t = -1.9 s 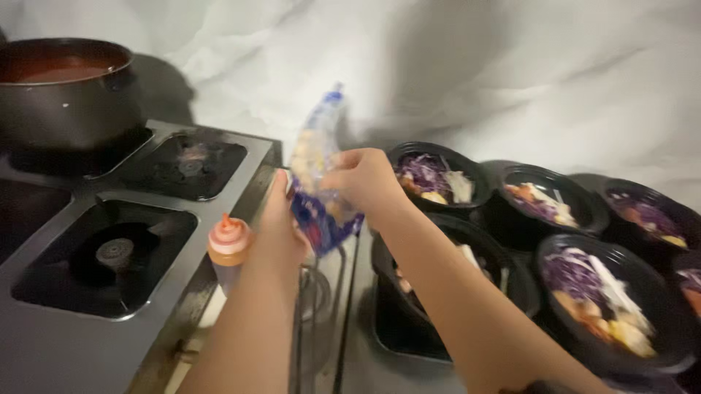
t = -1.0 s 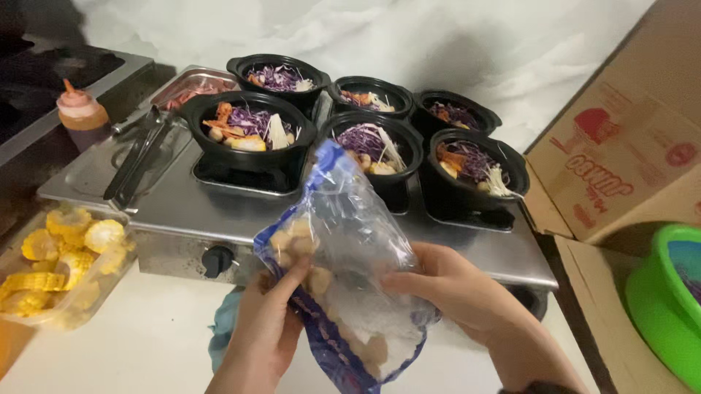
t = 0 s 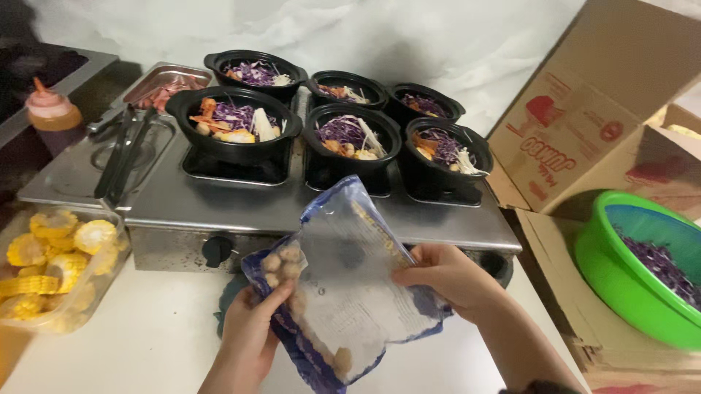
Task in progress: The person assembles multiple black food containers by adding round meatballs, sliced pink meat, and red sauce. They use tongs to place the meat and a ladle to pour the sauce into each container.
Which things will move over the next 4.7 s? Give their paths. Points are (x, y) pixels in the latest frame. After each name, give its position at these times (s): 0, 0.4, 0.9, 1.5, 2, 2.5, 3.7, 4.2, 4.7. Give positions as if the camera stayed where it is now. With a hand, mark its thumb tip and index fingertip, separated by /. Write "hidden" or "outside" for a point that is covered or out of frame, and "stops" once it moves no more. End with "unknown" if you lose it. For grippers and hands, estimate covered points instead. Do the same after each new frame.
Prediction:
clear and blue seafood ball bag: (343, 285) (382, 294) (394, 281) (401, 297) (375, 281) (350, 278) (432, 318) (416, 320) (415, 314)
left hand: (285, 285)/(280, 278) (315, 290)/(305, 288) (407, 263)/(382, 276) (396, 270)/(400, 270) (397, 269)/(380, 288) (371, 273)/(358, 286) (402, 267)/(386, 289) (432, 316)/(413, 333) (387, 291)/(372, 302)
right hand: (395, 278)/(404, 270) (452, 271)/(448, 265) (421, 287)/(434, 275) (417, 273)/(412, 280) (398, 281)/(384, 269) (357, 308)/(360, 272) (421, 323)/(417, 320) (376, 343)/(373, 343) (373, 341)/(369, 343)

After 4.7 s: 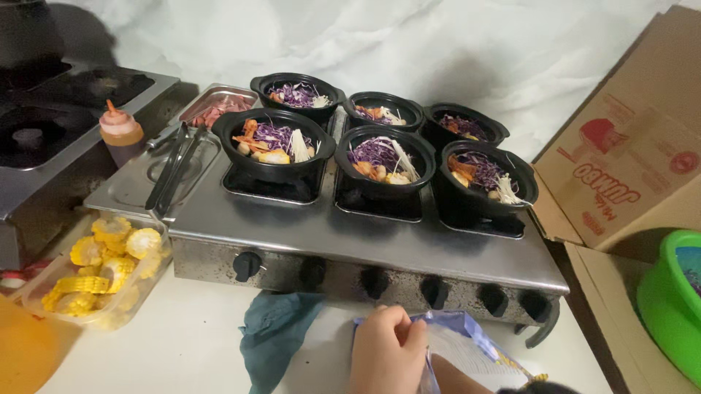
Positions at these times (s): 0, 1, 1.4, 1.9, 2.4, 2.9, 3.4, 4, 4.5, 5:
clear and blue seafood ball bag: (449, 350) (419, 315) (416, 308) (402, 323) (406, 332) (411, 338) (402, 315) (402, 310) (407, 309) (409, 309)
handful of round meatballs: hidden (418, 260) hidden hidden hidden hidden (425, 238) (384, 154) (385, 159) (377, 162)
left hand: (420, 322)/(404, 333) (394, 224)/(381, 239) unknown
right hand: (402, 373)/(398, 375) (419, 265)/(406, 266) (417, 269)/(398, 262) (413, 274)/(399, 277) (408, 274)/(405, 274) (431, 301)/(413, 298) (420, 267)/(404, 269) (371, 161)/(368, 156) (389, 152)/(382, 146) (381, 151)/(375, 152)

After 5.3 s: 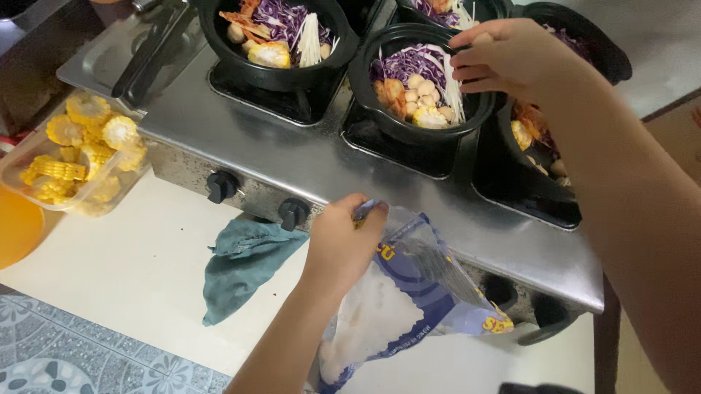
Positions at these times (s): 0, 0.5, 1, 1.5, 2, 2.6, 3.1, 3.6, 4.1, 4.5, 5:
clear and blue seafood ball bag: (400, 293) (407, 300) (403, 305) (386, 313) (341, 273) (242, 213) (162, 152) (141, 213) stops
wire skimmer with metal handle: (149, 24) (149, 24) (149, 24) (149, 24) (149, 24) (149, 24) (149, 24) (149, 24) (149, 24) (181, 41) (211, 57)
left hand: (383, 205)/(374, 215) (390, 210)/(380, 226) (380, 214)/(374, 231) (376, 231)/(371, 239) (290, 218)/(351, 217) (71, 180)/(170, 176) (147, 225)/(88, 189) (173, 209)/(214, 221) (144, 198)/(176, 197) outside (218, 16)/(205, 0)
right hand: (467, 44)/(453, 44) (447, 168)/(419, 164) (416, 220)/(403, 215) (426, 273)/(414, 260) (338, 354)/(360, 249) (297, 200)/(279, 183) (168, 180)/(193, 155) (217, 214)/(230, 189) (193, 213)/(212, 174) (164, 65)/(70, 77) outside

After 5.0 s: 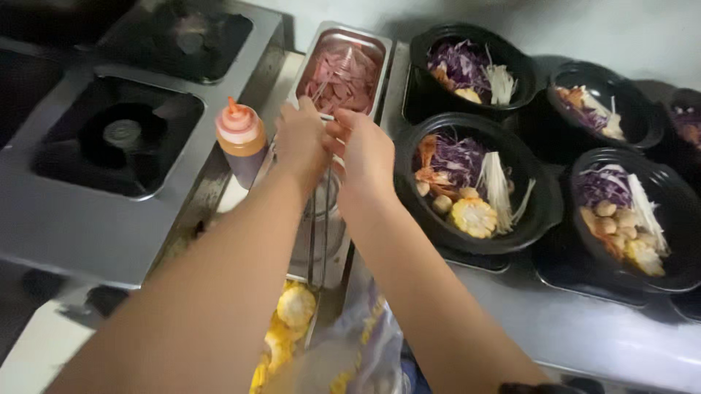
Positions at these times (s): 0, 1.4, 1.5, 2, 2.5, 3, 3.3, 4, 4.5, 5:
wire skimmer with metal handle: (312, 164) (312, 199) (311, 196) (306, 220) (300, 209) stops
steel pan of sliced pink meat: (344, 74) (344, 74) (344, 74) (344, 74) (351, 69) (348, 83) (342, 77) outside outside (619, 329)
left hand: (318, 123)/(302, 108) (318, 278)/(303, 258) (321, 276)/(301, 258) (305, 252)/(299, 237) (326, 79)/(312, 70) (313, 105)/(301, 101) (309, 89)/(290, 92) outside outside (455, 342)/(410, 321)
right hand: (346, 113)/(336, 112) (308, 205)/(318, 146) (313, 202)/(315, 155) (303, 145)/(311, 132) (343, 69)/(340, 97) (352, 90)/(348, 97) (365, 77)/(363, 83) outside outside outside

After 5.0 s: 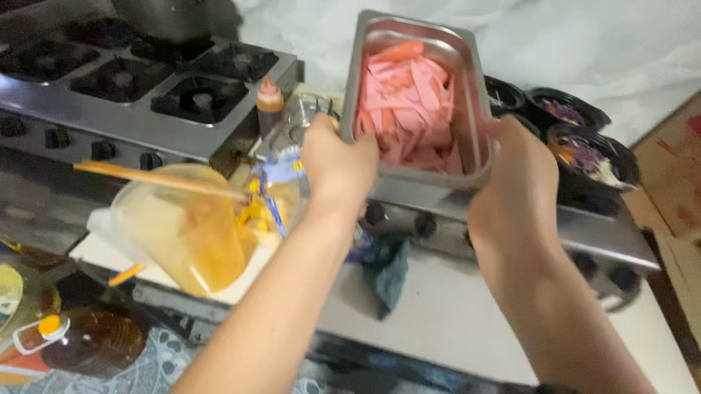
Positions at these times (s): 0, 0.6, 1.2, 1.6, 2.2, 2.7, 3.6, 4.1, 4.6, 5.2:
clear and blue seafood ball bag: (287, 192) (287, 192) (287, 192) (287, 192) (318, 217) (315, 215) (320, 238) (313, 221) (306, 206) (306, 206)
metal tongs: (324, 109) hidden hidden hidden (320, 142) (318, 139) (339, 143) (355, 115) (537, 198) (560, 309)
steel pan of sliced pink meat: (414, 104) (483, 341) (453, 307) (466, 322) (466, 322) (466, 322) (466, 322) (466, 322) (479, 312) (470, 307)
left hand: (364, 136)/(347, 134) (443, 389)/(431, 382) (540, 388)/(514, 383) (423, 258)/(413, 260) (365, 265)/(333, 233) (367, 255)/(339, 233) (365, 255)/(347, 255) (360, 249)/(328, 231) (433, 273)/(411, 261) (393, 275)/(387, 274)
right hand: (494, 122)/(478, 119) (582, 388)/(577, 361) (526, 278)/(523, 277) (436, 216)/(432, 210) (313, 152)/(329, 156) (313, 153)/(335, 155) (335, 158)/(363, 144) (338, 117)/(360, 112) (521, 269)/(532, 244) (553, 353)/(541, 318)

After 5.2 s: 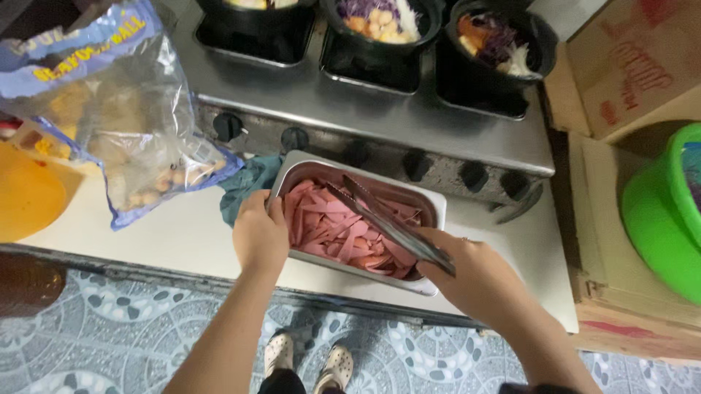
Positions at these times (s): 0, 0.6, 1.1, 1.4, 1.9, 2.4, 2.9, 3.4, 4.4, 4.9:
metal tongs: (394, 227) (388, 235) (389, 237) (406, 237) (432, 268) (434, 263) (419, 283) (457, 260) (444, 86) (405, 206)
small bunch of pink meat slices: hidden hidden hidden hidden (348, 167) (358, 153) (334, 186) (345, 176) (364, 26) (364, 26)
left hand: (275, 196)/(271, 196) (289, 218)/(280, 215) (289, 218)/(280, 216) (290, 219)/(282, 218) (293, 209)/(287, 211) (318, 179)/(303, 166) (342, 181)/(347, 191) (339, 160)/(353, 161) (317, 56)/(304, 48) (305, 187)/(297, 171)
right hand: (419, 266)/(417, 231) (409, 276)/(410, 243) (410, 267)/(407, 243) (420, 273)/(419, 263) (430, 281)/(425, 299) (431, 276)/(422, 288) (416, 301)/(408, 284) (458, 272)/(441, 284) (444, 111)/(433, 111) (428, 250)/(431, 220)

